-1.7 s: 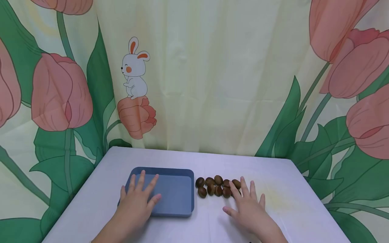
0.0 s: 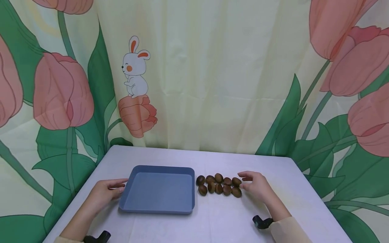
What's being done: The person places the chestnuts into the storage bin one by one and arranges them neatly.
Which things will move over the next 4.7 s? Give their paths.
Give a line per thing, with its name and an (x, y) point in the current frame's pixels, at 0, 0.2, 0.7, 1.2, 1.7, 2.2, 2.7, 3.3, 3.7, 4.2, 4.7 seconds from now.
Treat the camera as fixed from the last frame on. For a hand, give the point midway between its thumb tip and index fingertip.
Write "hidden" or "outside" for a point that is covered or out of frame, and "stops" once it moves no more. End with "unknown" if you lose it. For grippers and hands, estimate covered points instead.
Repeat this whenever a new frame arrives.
brown chestnut: (236, 182) (236, 182) (236, 181) (236, 181) (232, 175) (212, 171) (191, 171) (172, 171) (160, 172) (151, 176) (150, 179)
right hand: (241, 181) (241, 182) (239, 182) (239, 182) (234, 176) (214, 173) (192, 171) (172, 171) (160, 173) (151, 178) (151, 181)

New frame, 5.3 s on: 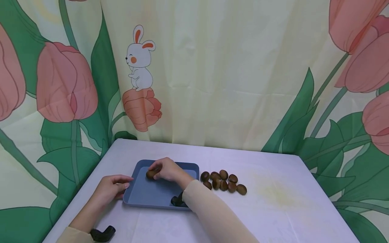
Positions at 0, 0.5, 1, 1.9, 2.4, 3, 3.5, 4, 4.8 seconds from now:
brown chestnut: (241, 189) (241, 189) (241, 189) (241, 189) (241, 189) (241, 189) (242, 189) (243, 190) (234, 181)
right hand: (152, 176) (155, 171) (167, 161) (216, 164) (232, 174) (243, 184) (244, 189) (243, 191) (236, 181)

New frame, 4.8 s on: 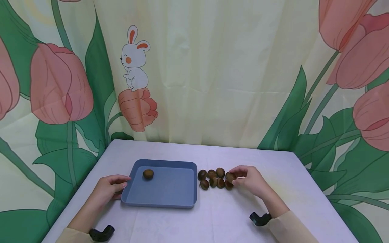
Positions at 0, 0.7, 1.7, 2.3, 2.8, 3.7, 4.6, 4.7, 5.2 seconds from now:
brown chestnut: (230, 178) (210, 171) (175, 169) (157, 177) (149, 184) (143, 189) stops
right hand: (233, 178) (212, 171) (176, 170) (157, 179) (149, 185) (146, 188) (156, 178) (158, 177) (171, 173)

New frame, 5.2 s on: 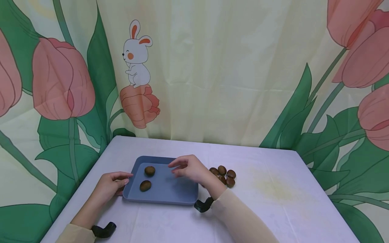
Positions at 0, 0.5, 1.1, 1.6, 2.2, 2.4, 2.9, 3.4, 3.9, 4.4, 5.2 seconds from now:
brown chestnut: (231, 174) (231, 174) (231, 174) (231, 174) (231, 174) (231, 173) (231, 173) (233, 171) (224, 167) (208, 164) (185, 161)
right hand: (173, 171) (194, 168) (218, 169) (230, 169) (234, 172) (233, 174) (233, 174) (234, 172) (226, 167) (209, 166) (186, 162)

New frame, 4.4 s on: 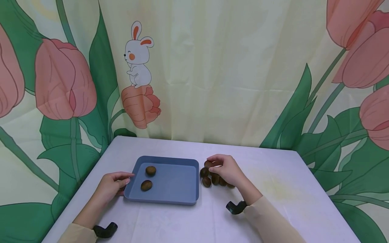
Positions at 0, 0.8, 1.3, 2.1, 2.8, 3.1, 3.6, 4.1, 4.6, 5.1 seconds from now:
brown chestnut: (208, 164) (186, 161) (174, 159) (165, 167) (164, 171) stops
right hand: (210, 166) (187, 161) (174, 160) (164, 169) (164, 171) (164, 171) (167, 168) (174, 164) (185, 161) (199, 161)

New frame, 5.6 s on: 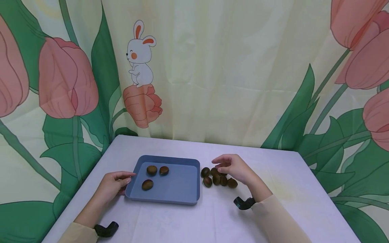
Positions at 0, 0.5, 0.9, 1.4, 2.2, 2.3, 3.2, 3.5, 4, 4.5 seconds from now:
brown chestnut: (232, 183) (232, 183) (232, 183) (233, 184) (231, 183) (229, 183) (202, 175) (190, 174) (177, 172) (168, 176)
right hand: (218, 166) (232, 172) (235, 181) (234, 185) (232, 184) (231, 183) (203, 176) (192, 174) (178, 172) (170, 176)

